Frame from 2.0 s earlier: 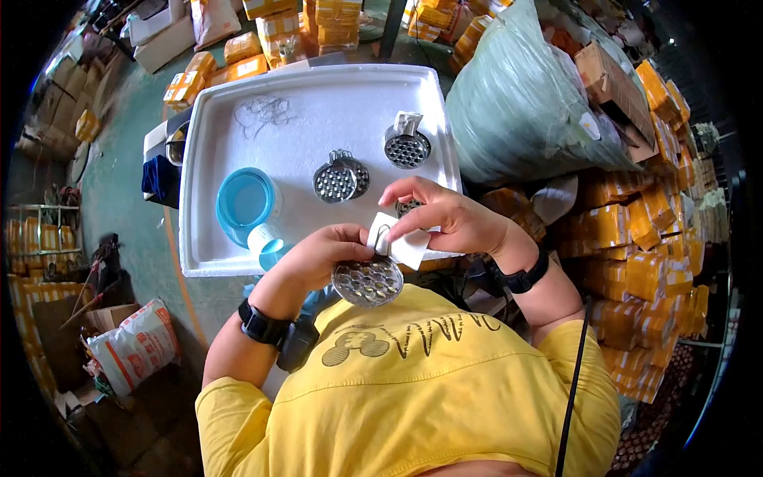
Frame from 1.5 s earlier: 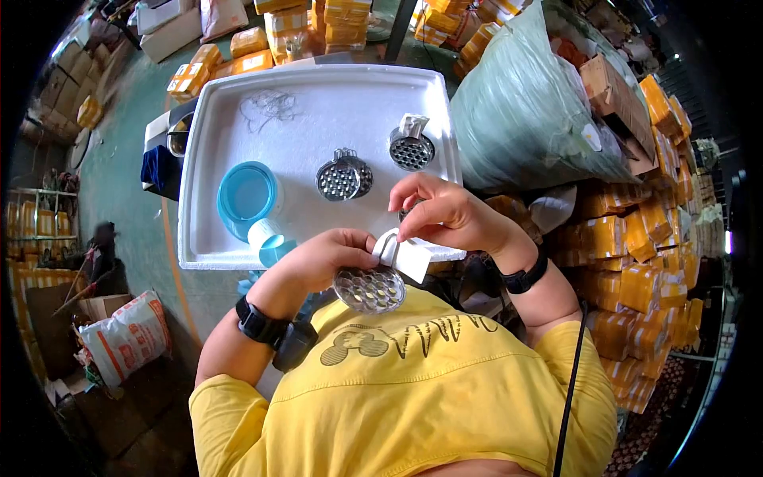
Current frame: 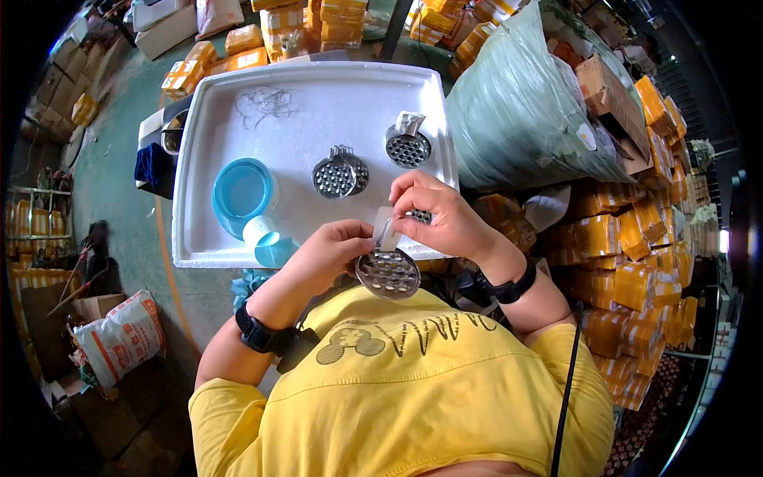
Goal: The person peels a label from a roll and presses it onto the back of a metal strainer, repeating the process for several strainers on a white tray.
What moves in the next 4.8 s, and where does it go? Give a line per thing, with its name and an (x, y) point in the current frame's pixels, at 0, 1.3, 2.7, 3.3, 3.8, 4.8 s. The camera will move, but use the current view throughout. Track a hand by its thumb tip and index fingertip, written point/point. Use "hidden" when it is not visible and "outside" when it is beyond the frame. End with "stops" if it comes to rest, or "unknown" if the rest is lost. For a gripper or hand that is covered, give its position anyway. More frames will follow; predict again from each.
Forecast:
round perforated metal strainer: (387, 273) (384, 272) (405, 265) (414, 214) stops
white adhesive label: (385, 229) (384, 224) (412, 237) (423, 190) stops
left hand: (372, 240)/(380, 239) (374, 242)/(377, 241) (377, 252)/(378, 249) (305, 259)/(298, 253) (290, 239)/(306, 236) (277, 246)/(296, 246)
right hand: (398, 227)/(402, 218) (382, 232)/(385, 228) (411, 233)/(408, 231) (330, 254)/(331, 248) (326, 262)/(309, 240) (302, 247)/(299, 241)

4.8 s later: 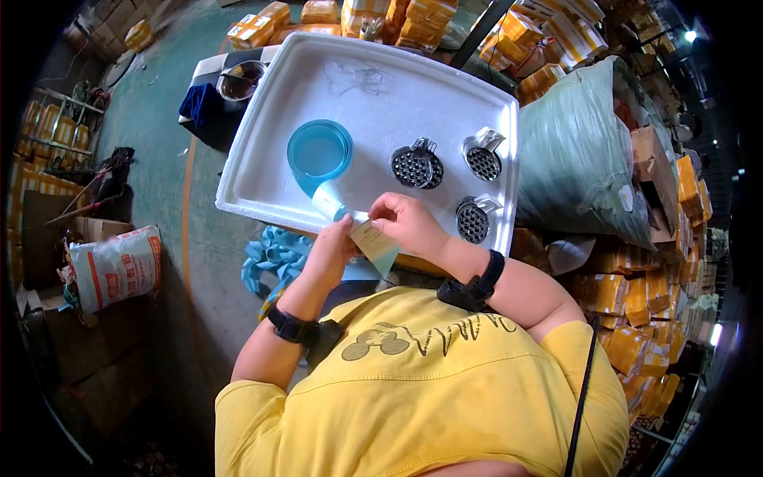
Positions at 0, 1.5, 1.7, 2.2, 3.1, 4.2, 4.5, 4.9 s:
round perforated metal strainer: (410, 168) (415, 169) (429, 226) (423, 261) (424, 266) (440, 270) stops
white adhesive label: (372, 241) (535, 230) (495, 218) (475, 222) (465, 240) (452, 234) (446, 229) (451, 221)
left hand: (346, 216)/(363, 221) (405, 152)/(405, 156) (433, 201)/(432, 204) (431, 240)/(440, 233) (431, 241)/(438, 241) (433, 243)/(439, 243) (437, 239)/(438, 240) (439, 235)/(440, 236)
right hand: (375, 223)/(372, 217) (540, 245)/(538, 239) (507, 232)/(501, 215) (483, 225)/(472, 202) (482, 245)/(469, 212) (457, 231)/(462, 226) (457, 230)/(460, 217) (451, 228)/(449, 220)

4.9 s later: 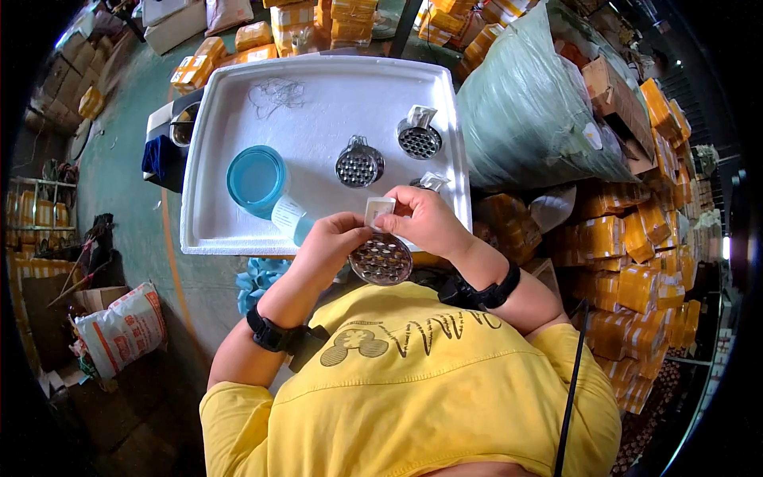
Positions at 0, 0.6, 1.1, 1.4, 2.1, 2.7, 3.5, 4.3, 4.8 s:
round perforated metal strainer: (381, 259) (377, 255) (399, 242) (403, 241) (387, 288) (439, 213) stops
white adhesive label: (379, 212) (379, 207) hidden hidden hidden (436, 183) stops
white adhesive label: hidden hidden hidden hidden hidden hidden (316, 190) (322, 235) (334, 232)
left hand: (370, 229)/(374, 230) (419, 239)/(424, 223) (433, 218)/(429, 208) (437, 216)/(429, 214) (392, 245)/(388, 245) (282, 246)/(264, 233) (282, 217)/(279, 186) (304, 204)/(325, 210) (308, 209)/(327, 212)
right hand: (377, 220)/(377, 212) (405, 230)/(410, 224) (442, 237)/(439, 235) (438, 236)/(440, 233) (408, 252)/(411, 246) (446, 177)/(449, 161) (351, 208)/(337, 206) (340, 244)/(335, 234) (338, 213)/(332, 207)

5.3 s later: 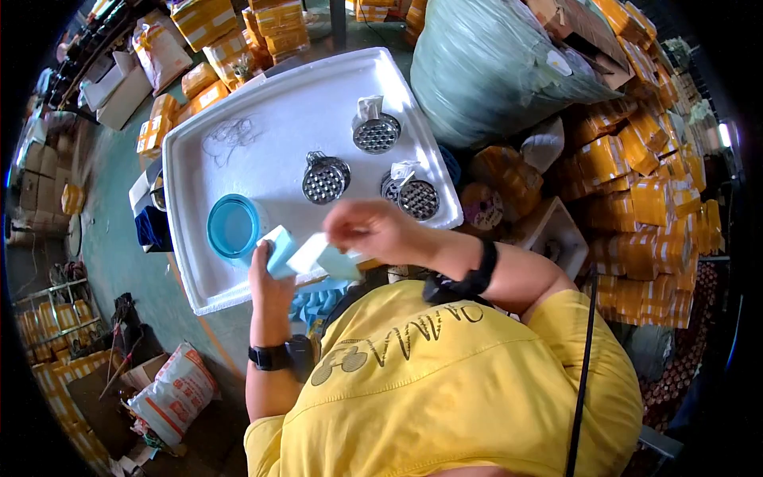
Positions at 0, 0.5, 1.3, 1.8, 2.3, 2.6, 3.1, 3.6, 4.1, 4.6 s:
round perforated metal strainer: (323, 184) (323, 184) (331, 219) (359, 261) (360, 274) (360, 272) (358, 270) (365, 274) (378, 265) (375, 266)
white adhesive label: (309, 253) (449, 157) (421, 198) (387, 203) (381, 234) (380, 234) (376, 228) (364, 235) (362, 225) (358, 225)
left hand: (271, 244)/(278, 236) (313, 189)/(292, 184) (318, 215)/(323, 205) (355, 238)/(358, 235) (360, 256)/(369, 241) (358, 254)/(369, 244) (355, 252)/(362, 243) (360, 255)/(368, 249) (354, 249)/(365, 243) (357, 242)/(364, 245)
right hand: (336, 246)/(331, 237) (468, 168)/(474, 153) (441, 204)/(435, 196) (399, 206)/(386, 192) (390, 236)/(374, 224) (389, 239)/(376, 226) (400, 231)/(373, 198) (380, 238)/(369, 237) (369, 222)/(369, 214) (362, 228)/(363, 220)

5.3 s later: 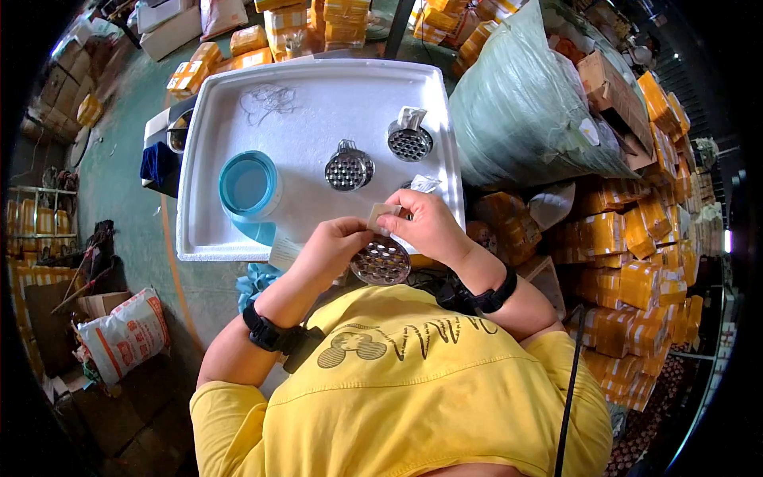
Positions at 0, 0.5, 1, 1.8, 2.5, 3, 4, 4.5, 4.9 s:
round perforated metal strainer: (380, 261) (386, 267) (406, 290) (428, 214) stops
white adhesive label: (383, 217) (390, 228) (410, 257) (426, 186) stops
white adhesive label: hidden hidden hidden (299, 241) (307, 253) (310, 219) (491, 187) (483, 184) (488, 192)
left hand: (373, 233)/(378, 234) (376, 243)/(379, 237) (401, 268)/(403, 263) (296, 243)/(294, 231) (282, 232)/(301, 230) (266, 209)/(291, 214) (340, 174)/(320, 168) (332, 173)/(312, 169) (344, 169)/(326, 152)
right hand: (382, 220)/(385, 217) (387, 238)/(385, 230) (421, 249)/(422, 253) (353, 224)/(350, 206) (304, 233)/(294, 223) (337, 214)/(332, 208) (503, 200)/(499, 194) (494, 198)/(488, 194) (497, 204)/(492, 199)

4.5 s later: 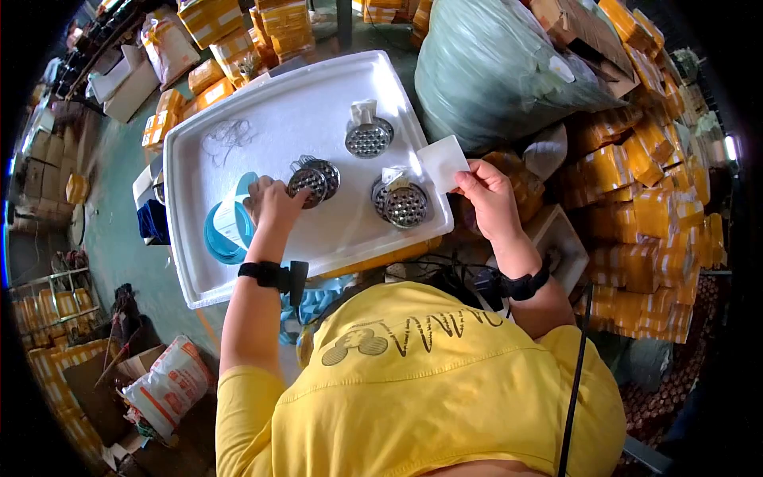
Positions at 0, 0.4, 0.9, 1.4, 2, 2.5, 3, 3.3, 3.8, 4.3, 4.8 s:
round perforated metal strainer: (308, 187) (315, 183) (307, 182) (352, 252) (349, 270) (344, 274) (354, 281) (355, 278) (357, 279) (350, 276) (365, 275)
white adhesive label: (444, 163) (452, 169) (451, 177) (376, 231) (365, 238) (365, 239) (347, 249) (346, 241) (348, 239) (343, 235) (354, 234)
left hand: (300, 191)/(281, 192) (308, 185)/(286, 174) (295, 185)/(286, 175) (343, 235)/(344, 232) (341, 253)/(348, 237) (338, 257)/(346, 246) (342, 262)/(353, 250) (339, 260)/(350, 248) (345, 255)/(353, 248) (339, 249)/(347, 245) (340, 255)/(350, 249)
right hand: (458, 175)/(452, 173) (465, 180)/(459, 176) (464, 187)/(458, 187) (386, 224)/(378, 217) (374, 236)/(358, 225) (378, 239)/(355, 206) (357, 243)/(354, 238) (357, 235)/(354, 228) (355, 233)/(354, 228) (347, 248)/(332, 209) (355, 236)/(360, 236)

